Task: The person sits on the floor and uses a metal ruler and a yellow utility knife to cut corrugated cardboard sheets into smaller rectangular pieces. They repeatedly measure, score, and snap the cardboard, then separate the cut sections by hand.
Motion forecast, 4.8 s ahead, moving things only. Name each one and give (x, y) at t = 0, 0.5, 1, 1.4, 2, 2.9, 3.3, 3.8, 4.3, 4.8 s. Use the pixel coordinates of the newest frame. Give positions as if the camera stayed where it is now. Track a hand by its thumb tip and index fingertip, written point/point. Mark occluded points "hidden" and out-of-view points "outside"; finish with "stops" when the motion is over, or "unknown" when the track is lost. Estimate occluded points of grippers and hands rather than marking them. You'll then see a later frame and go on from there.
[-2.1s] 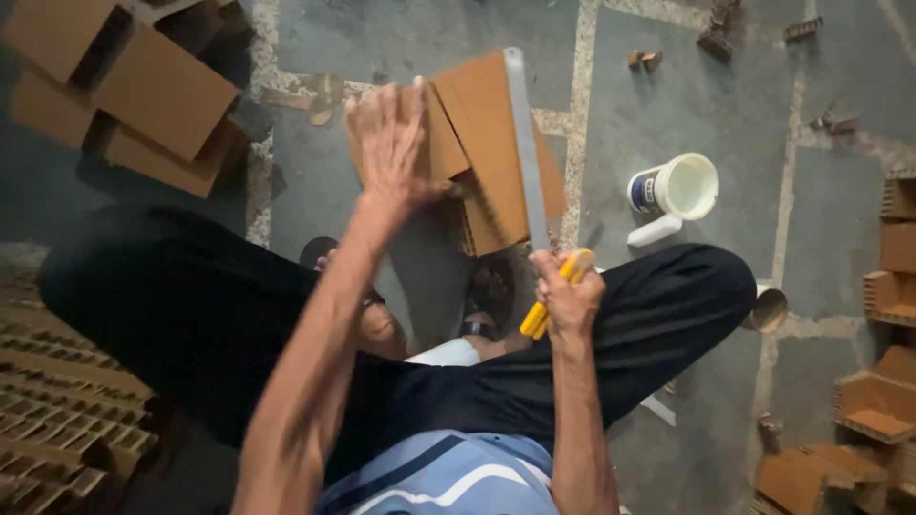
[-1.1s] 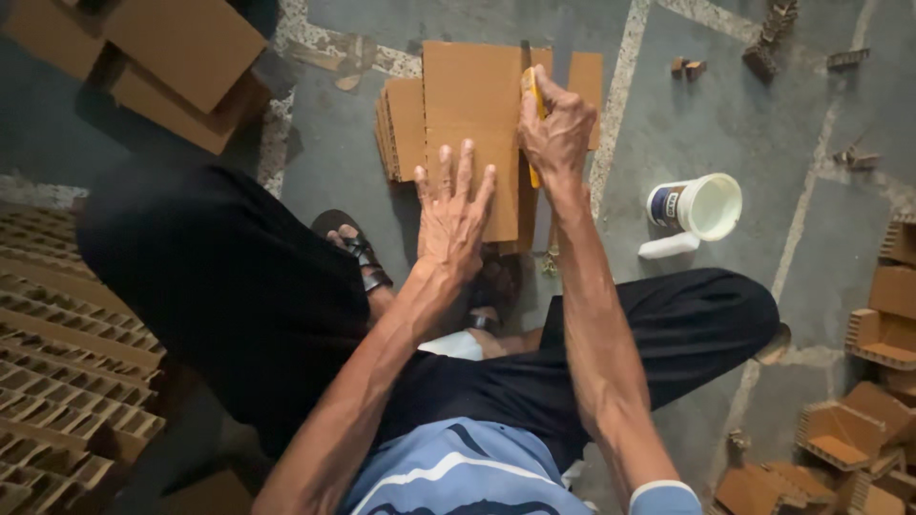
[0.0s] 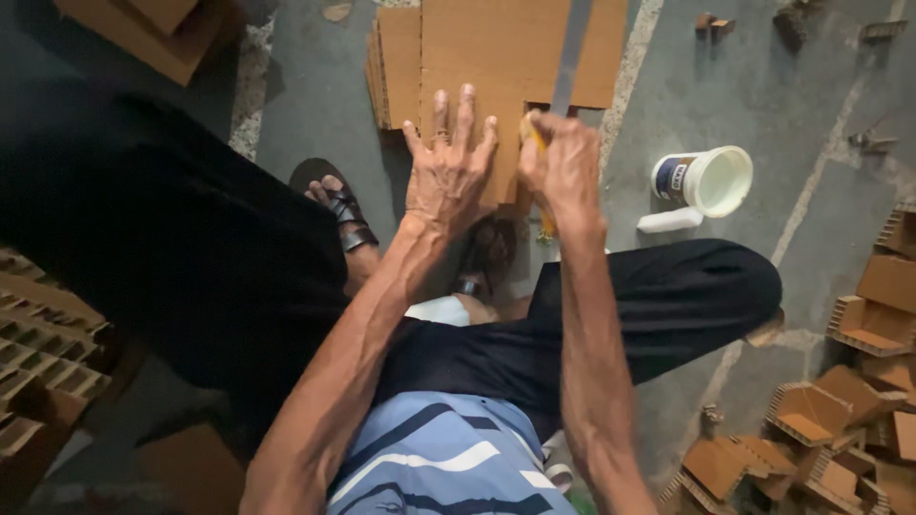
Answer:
metal ruler: (565, 79) (564, 60) (543, 71) (536, 76) (534, 79) (534, 76) (533, 77) (533, 80) (524, 98) (521, 98)
yellow utility knife: (540, 154) (550, 164) (549, 158) (546, 156) (544, 157) (543, 154) (542, 154) (543, 155) (552, 90) (559, 78)
left hand: (486, 193)/(488, 124) (483, 206)/(473, 130) (525, 123)/outside (521, 122)/outside (519, 123)/outside (518, 121)/outside (517, 123)/(530, 15) (504, 117)/(510, 53) (515, 98)/(527, 27) (506, 95)/(528, 25)
right hand: (529, 140)/(530, 120) (537, 146)/(558, 136) (531, 144)/(547, 146) (530, 140)/(545, 147) (527, 141)/(543, 147) (526, 140)/(540, 148) (524, 139)/(540, 147) (527, 139)/(542, 138) (553, 66)/(565, 31) (555, 32)/(549, 8)

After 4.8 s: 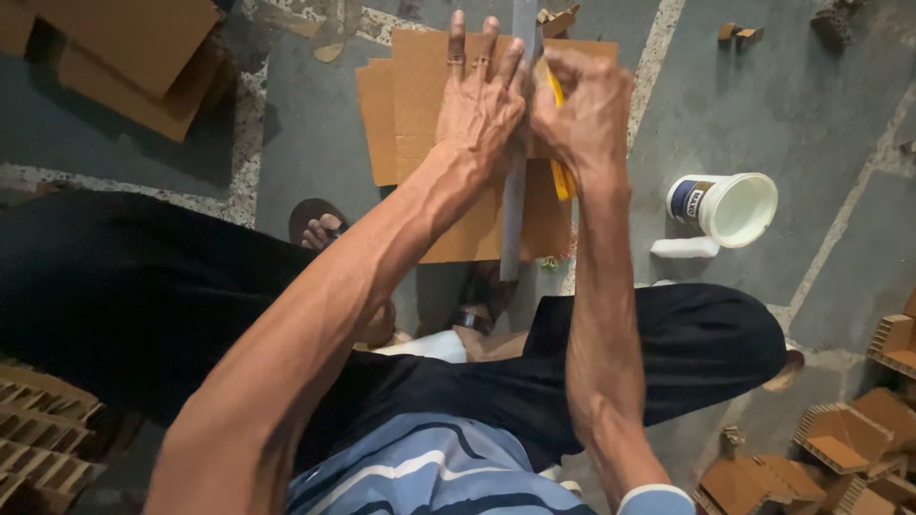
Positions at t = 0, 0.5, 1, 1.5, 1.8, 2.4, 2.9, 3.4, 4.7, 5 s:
metal ruler: (518, 136) (520, 139) (571, 102) (561, 206) (561, 206) (561, 206) (561, 206) (561, 206) (587, 159) (536, 147)
yellow utility knife: (554, 122) (555, 263) (575, 228) (543, 123) (544, 123) (555, 210) (558, 192) (523, 120) (574, 286) (548, 252)
L-shaped honeycomb cardboard sheet: (484, 129) (484, 129) (484, 129) (484, 129) (484, 129) (484, 129) (484, 129) (484, 129) (469, 148) (363, 145)
left hand: (502, 133)/(523, 61) (502, 175)/(522, 67) (474, 296)/(487, 155) (478, 269)/(495, 149) (485, 276)/(496, 148) (490, 275)/(498, 147) (488, 274)/(496, 146) (488, 209)/(498, 135) (408, 229)/(372, 196) (374, 245)/(347, 215)
right hand: (548, 75)/(542, 50) (544, 214)/(556, 194) (568, 173)/(601, 158) (556, 66)/(556, 55) (555, 68)/(560, 44) (555, 146)/(559, 127) (563, 126)/(571, 102) (538, 76)/(548, 47) (545, 239)/(580, 217) (535, 224)/(563, 194)

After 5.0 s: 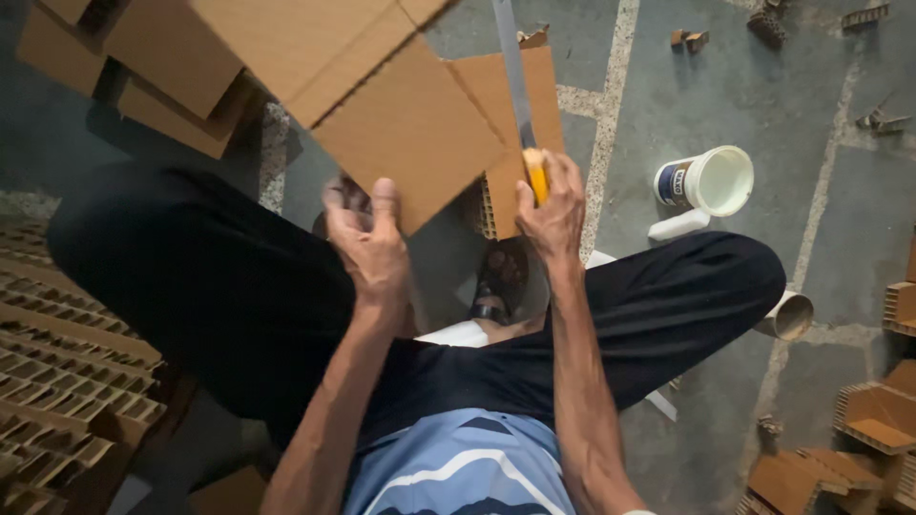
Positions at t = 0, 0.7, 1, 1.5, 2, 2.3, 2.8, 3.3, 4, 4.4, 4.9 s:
metal ruler: (517, 86) (533, 49) stops
yellow utility knife: (537, 177) (544, 160) stops
L-shaped honeycomb cardboard sheet: (372, 93) (491, 230) (496, 221) (495, 233) (532, 240) (511, 243) (501, 252) (506, 250) (499, 261) (492, 234) (455, 250)
torn cardboard scrap: hidden hidden hidden hidden hidden hidden hidden hidden (545, 241) (806, 82) hidden
left hand: (385, 185)/(360, 164) (467, 226)/(413, 153) (472, 242)/(443, 213) (482, 262)/(420, 200) (520, 329)/(514, 296) (520, 319)/(501, 293) (498, 317)/(496, 273) (483, 319)/(484, 272) (479, 351)/(483, 311) (457, 324)/(463, 275) (389, 331)/(391, 254)
right hand: (528, 182)/(550, 152) (597, 289)/(579, 243) (571, 207)/(589, 153) (560, 234)/(566, 190) (519, 270)/(499, 243) (512, 216)/(502, 217) (525, 256)/(507, 224) (626, 143)/(608, 149) (540, 235)/(538, 218) (609, 196)/(622, 180) (528, 264)/(544, 238)

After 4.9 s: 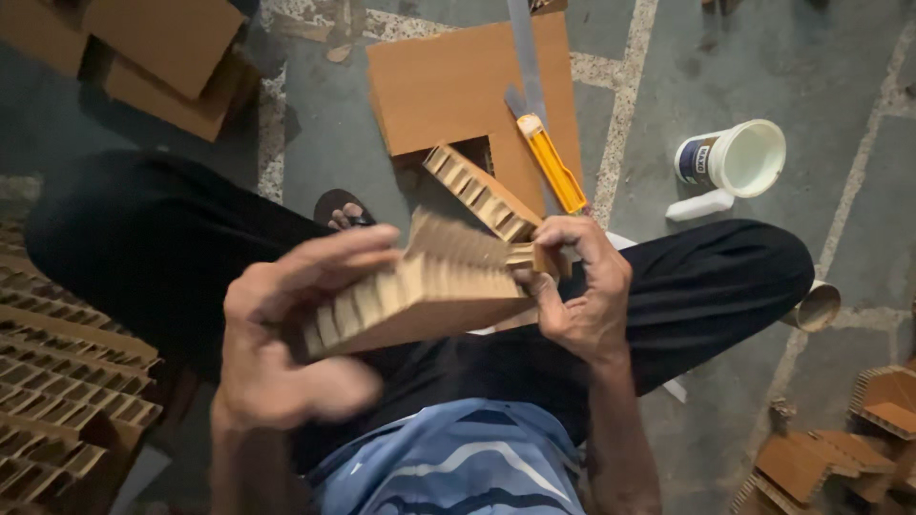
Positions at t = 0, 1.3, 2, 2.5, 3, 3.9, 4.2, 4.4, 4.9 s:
yellow utility knife: (548, 157) (548, 157) (548, 157) (548, 157) (548, 157) (548, 157) (548, 157) (538, 147) (519, 127)
L-shaped honeycomb cardboard sheet: (444, 272) (376, 235) (415, 245) (509, 230) (495, 247) (514, 188) (610, 138) (361, 67) (314, 65)
torn cardboard scrap: (538, 259) (711, 41) hidden hidden hidden hidden hidden hidden hidden
left hand: (375, 360)/(378, 273) (410, 322)/(425, 311) (440, 301)/(460, 257) (477, 291)/(470, 265) (503, 301)/(461, 294) (483, 317)/(455, 201) (441, 257)/(405, 126) (294, 117)/outside (436, 117)/(403, 7)
right hand: (532, 272)/(548, 245) (596, 231)/(585, 216) (774, 427)/(675, 346) (599, 218)/(632, 118) (560, 226)/(592, 183) (737, 239)/(720, 128) (582, 173)/(589, 145) (442, 107)/(434, 57) (507, 139)/(520, 114)

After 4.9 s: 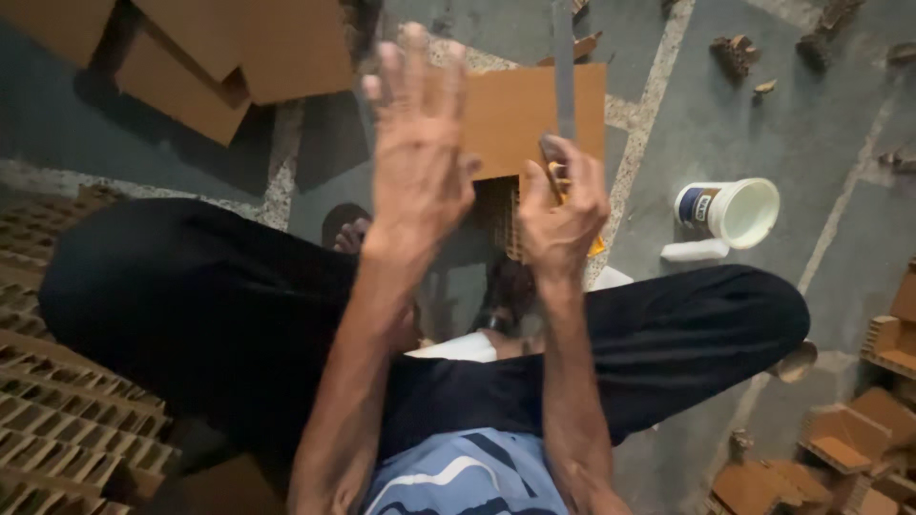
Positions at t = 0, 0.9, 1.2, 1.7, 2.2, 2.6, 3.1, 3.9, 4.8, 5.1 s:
metal ruler: (564, 79) (564, 79) (564, 79) (564, 79) (566, 137) (534, 167) (531, 173) (531, 168) stops
yellow utility knife: (561, 186) (534, 120) (537, 138) (530, 241) (565, 247) (546, 273) (541, 271) stops
left hand: (465, 151)/(452, 43) (483, 177)/(492, 70) (475, 166)/(492, 68) (482, 168)/(492, 68) (507, 201)/(515, 76) (509, 201)/(531, 80) (507, 201)/(527, 84) (510, 199)/(496, 68) (509, 201)/(524, 79) (508, 200)/(523, 78)
right hand: (532, 179)/(548, 156) (534, 118)/(534, 87) (536, 136)/(528, 120) (531, 238)/(528, 211) (550, 235)/(566, 219) (530, 262)/(545, 243) (526, 261)/(535, 238) stops

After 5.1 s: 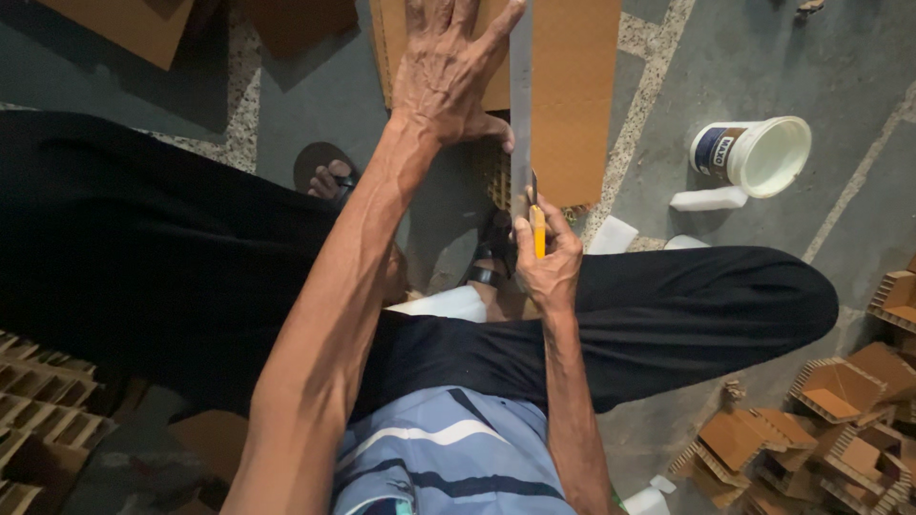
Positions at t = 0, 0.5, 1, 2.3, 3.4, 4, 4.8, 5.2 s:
metal ruler: (521, 107) (526, 107) (521, 97) (519, 93) (527, 91) (569, 89) (568, 197) (568, 197)
yellow utility knife: (537, 232) (540, 227) (556, 128) (548, 203) (544, 245) (596, 252) (554, 60) (538, 52)
left hand: (503, 149)/outside (516, 150)/outside (517, 145)/outside (505, 151)/outside (509, 155)/outside (482, 123)/outside (489, 121)/outside (462, 99)/outside
right hand: (520, 221)/(530, 193) (520, 215)/(531, 187) (558, 99)/(574, 67) (541, 201)/(542, 169) (526, 217)/(546, 215) (590, 212)/(615, 204) (551, 42)/(556, 0) (534, 45)/(528, 21)

